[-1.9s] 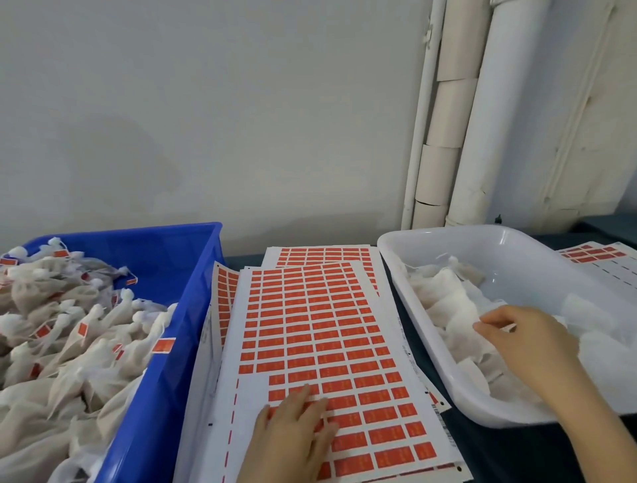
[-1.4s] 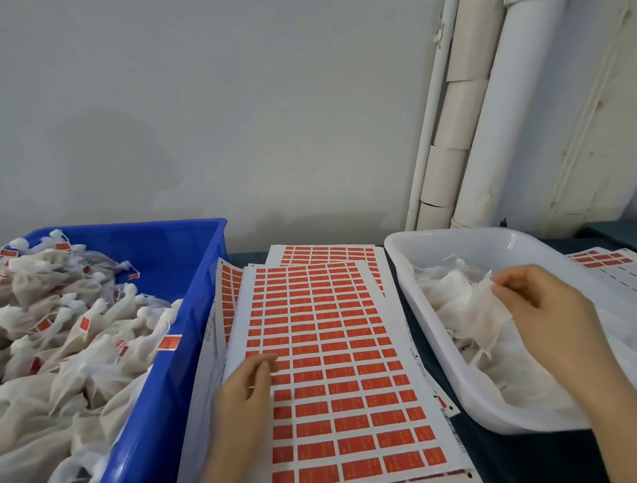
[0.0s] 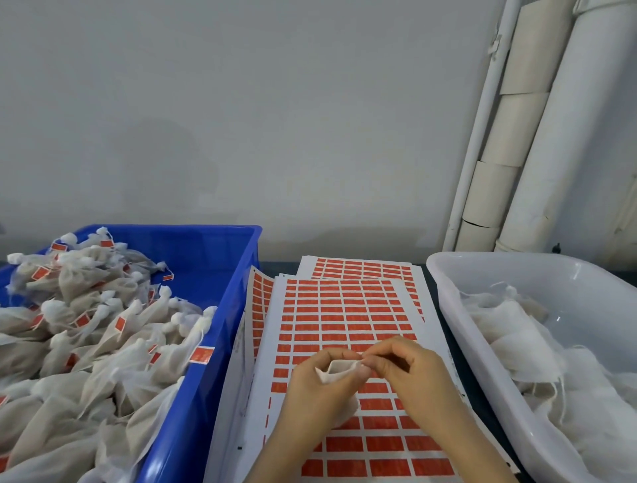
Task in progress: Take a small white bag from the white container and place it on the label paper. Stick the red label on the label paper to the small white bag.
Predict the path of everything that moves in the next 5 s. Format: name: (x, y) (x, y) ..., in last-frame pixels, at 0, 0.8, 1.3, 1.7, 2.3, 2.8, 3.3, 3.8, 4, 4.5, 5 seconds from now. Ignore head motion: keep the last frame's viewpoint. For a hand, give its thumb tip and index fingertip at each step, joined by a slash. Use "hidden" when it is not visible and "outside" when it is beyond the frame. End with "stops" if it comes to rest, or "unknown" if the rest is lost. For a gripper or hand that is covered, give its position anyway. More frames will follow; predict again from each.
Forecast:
small white drawstring bag: (340, 388) (342, 387) (345, 398) (359, 397) (335, 380) (338, 404) (332, 383) (330, 383) (335, 379) (347, 419) (343, 417)
left hand: (368, 358)/(357, 354) (370, 367)/(361, 368) (357, 377)/(358, 411) (322, 338)/(344, 373) (335, 367)/(338, 393) (343, 397)/(336, 402) (329, 371)/(321, 379) (326, 362)/(331, 368) (334, 354)/(334, 353) (352, 380)/(358, 377) (336, 362)/(347, 371)
right hand: (361, 354)/(362, 358) (375, 345)/(377, 351) (374, 345)/(379, 344) (353, 329)/(355, 329) (370, 368)/(366, 364) (340, 390)/(341, 398) (328, 390)/(334, 396) (320, 392)/(330, 395) (343, 369)/(329, 408) (358, 369)/(353, 376) (349, 374)/(352, 359)

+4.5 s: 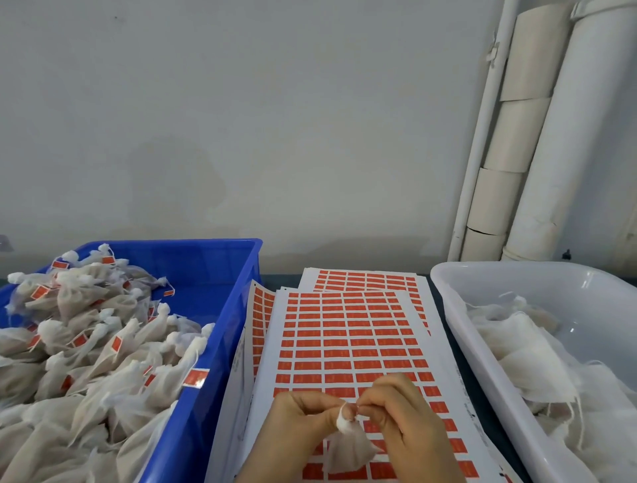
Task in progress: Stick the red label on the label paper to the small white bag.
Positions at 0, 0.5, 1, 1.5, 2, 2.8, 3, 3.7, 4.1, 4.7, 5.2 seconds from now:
small white drawstring bag: (348, 444) (345, 441) (340, 440) (341, 453) (352, 453) (358, 434) (350, 439) (348, 465) (327, 461) (270, 466) (267, 478)
sheet of red labels: (349, 373) (349, 373) (349, 373) (349, 373) (349, 373) (349, 373) (349, 373) (349, 373) (349, 373) (349, 373) (365, 383)
left hand: (353, 403)/(359, 400) (337, 382)/(348, 391) (326, 368)/(333, 368) (344, 380)/(351, 384) (331, 371)/(355, 376) (353, 389)/(352, 387) (367, 395)/(362, 395) (317, 376)/(333, 400) (287, 356)/(288, 357) (276, 369)/(281, 376) (280, 380)/(280, 386)
right hand: (358, 392)/(354, 399) (349, 396)/(353, 379) (339, 401)/(344, 385) (341, 400)/(340, 396) (354, 384)/(352, 389) (379, 368)/(376, 375) (373, 373)/(369, 376) (358, 374)/(351, 379) (334, 379)/(338, 386) (297, 406)/(330, 350) (312, 419)/(353, 350)

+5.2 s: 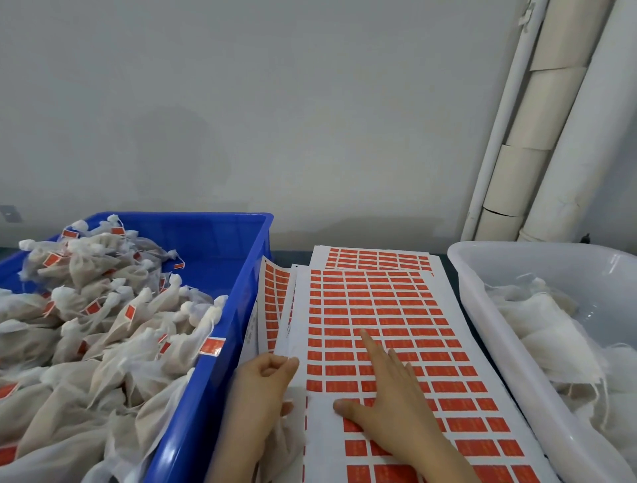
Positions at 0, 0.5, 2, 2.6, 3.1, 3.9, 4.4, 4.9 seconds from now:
small white drawstring bag: (282, 446) (284, 450) (290, 456) (288, 450) (279, 454) (285, 439) (328, 428) (334, 428)
red label sticker: hidden hidden (335, 390) (334, 383) (342, 382) (379, 344) (399, 329) (388, 337)
left hand: (294, 353)/(294, 359) (312, 369)/(314, 369) (324, 376)/(328, 381) (323, 367)/(324, 368) (314, 366)/(315, 367) (315, 355)/(317, 357) (341, 357)/(344, 354) (346, 350)/(354, 348)
right hand: (325, 392)/(367, 326) (331, 371)/(336, 349) (327, 380)/(324, 368) (324, 376)/(332, 375) (349, 372)/(348, 381) (385, 341)/(381, 343) (404, 329)/(407, 314) (398, 338)/(393, 320)

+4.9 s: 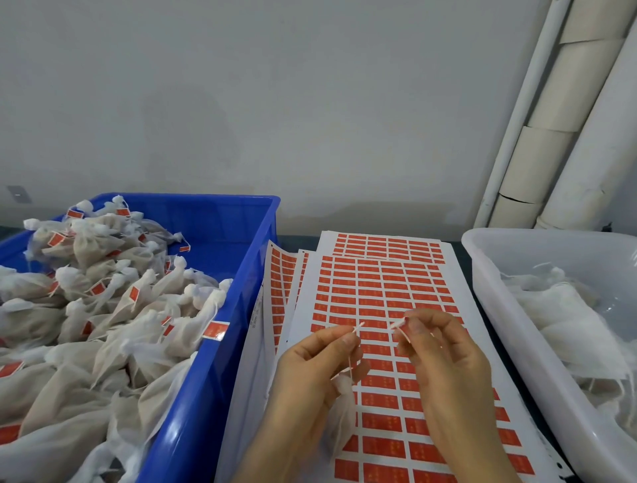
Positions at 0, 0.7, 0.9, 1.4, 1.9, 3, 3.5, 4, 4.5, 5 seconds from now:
small white drawstring bag: (340, 416) (358, 424) (358, 424) (358, 428) (360, 429) (355, 436) (356, 437) (353, 434) (352, 435) (348, 431)
red label sticker: (400, 325) (362, 340) (363, 341) (366, 343) (371, 341) (371, 355) (380, 356) (381, 353) (376, 343) (360, 337)
left hand: (354, 337)/(363, 335) (365, 338)/(378, 328) (365, 337)/(381, 331) (364, 343)/(381, 335) (387, 359)/(388, 337) (376, 347)/(346, 327) (374, 350)/(377, 344) (378, 354)/(381, 337) (381, 350)/(384, 338) (354, 338)/(365, 331)
right hand: (411, 326)/(405, 308) (362, 341)/(376, 320) (364, 345)/(377, 320) (370, 344)/(377, 314) (373, 334)/(385, 322) (395, 333)/(382, 319) (379, 339)/(381, 349) (385, 338)/(381, 338) (382, 333)/(378, 330) (368, 341)/(366, 331)

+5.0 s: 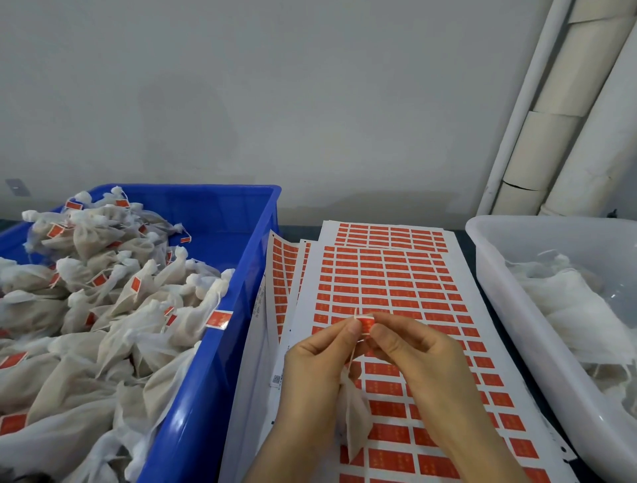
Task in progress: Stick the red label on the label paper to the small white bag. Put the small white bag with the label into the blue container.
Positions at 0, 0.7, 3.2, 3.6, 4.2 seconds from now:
small white drawstring bag: (354, 415) (355, 418) (101, 372) stops
small white drawstring bag: (585, 318) (585, 318) (610, 320) (566, 303) (483, 270)
left hand: (358, 324)/(370, 318) (359, 319)/(370, 319) (572, 334)/(560, 315) unknown

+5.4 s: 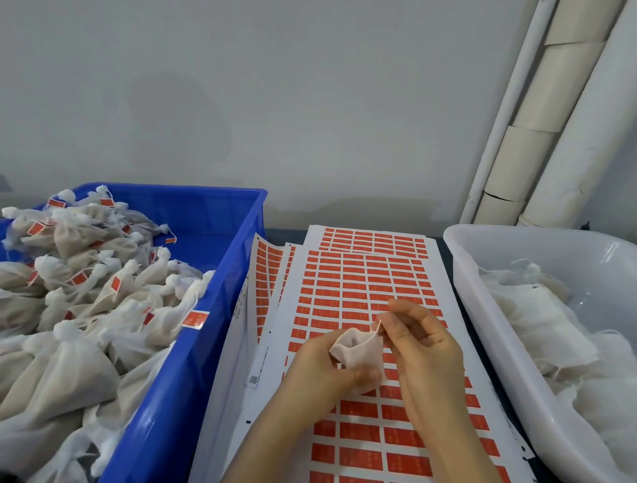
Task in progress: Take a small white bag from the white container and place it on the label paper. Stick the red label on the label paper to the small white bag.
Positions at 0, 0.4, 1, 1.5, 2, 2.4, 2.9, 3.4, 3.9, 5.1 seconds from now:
small white drawstring bag: (360, 357) (353, 362) (363, 409) (356, 393) (350, 389) (350, 386) (345, 372) (341, 372) (342, 368) (341, 358)
left hand: (385, 365)/(367, 336) (382, 354)/(367, 362) (398, 371)/(387, 354) (360, 328)/(375, 337) (357, 340)/(368, 330) (363, 350)/(371, 327) (360, 331)/(354, 302) (336, 313)/(354, 328) (344, 349)/(333, 377) (336, 324)/(350, 323)
right hand: (386, 318)/(390, 297) (396, 311)/(397, 313) (420, 307)/(431, 329) (397, 311)/(382, 304) (344, 338)/(345, 326) (356, 340)/(355, 328) (365, 333)/(363, 346) (350, 339)/(352, 342) (343, 362)/(346, 369) (352, 335)/(348, 339)

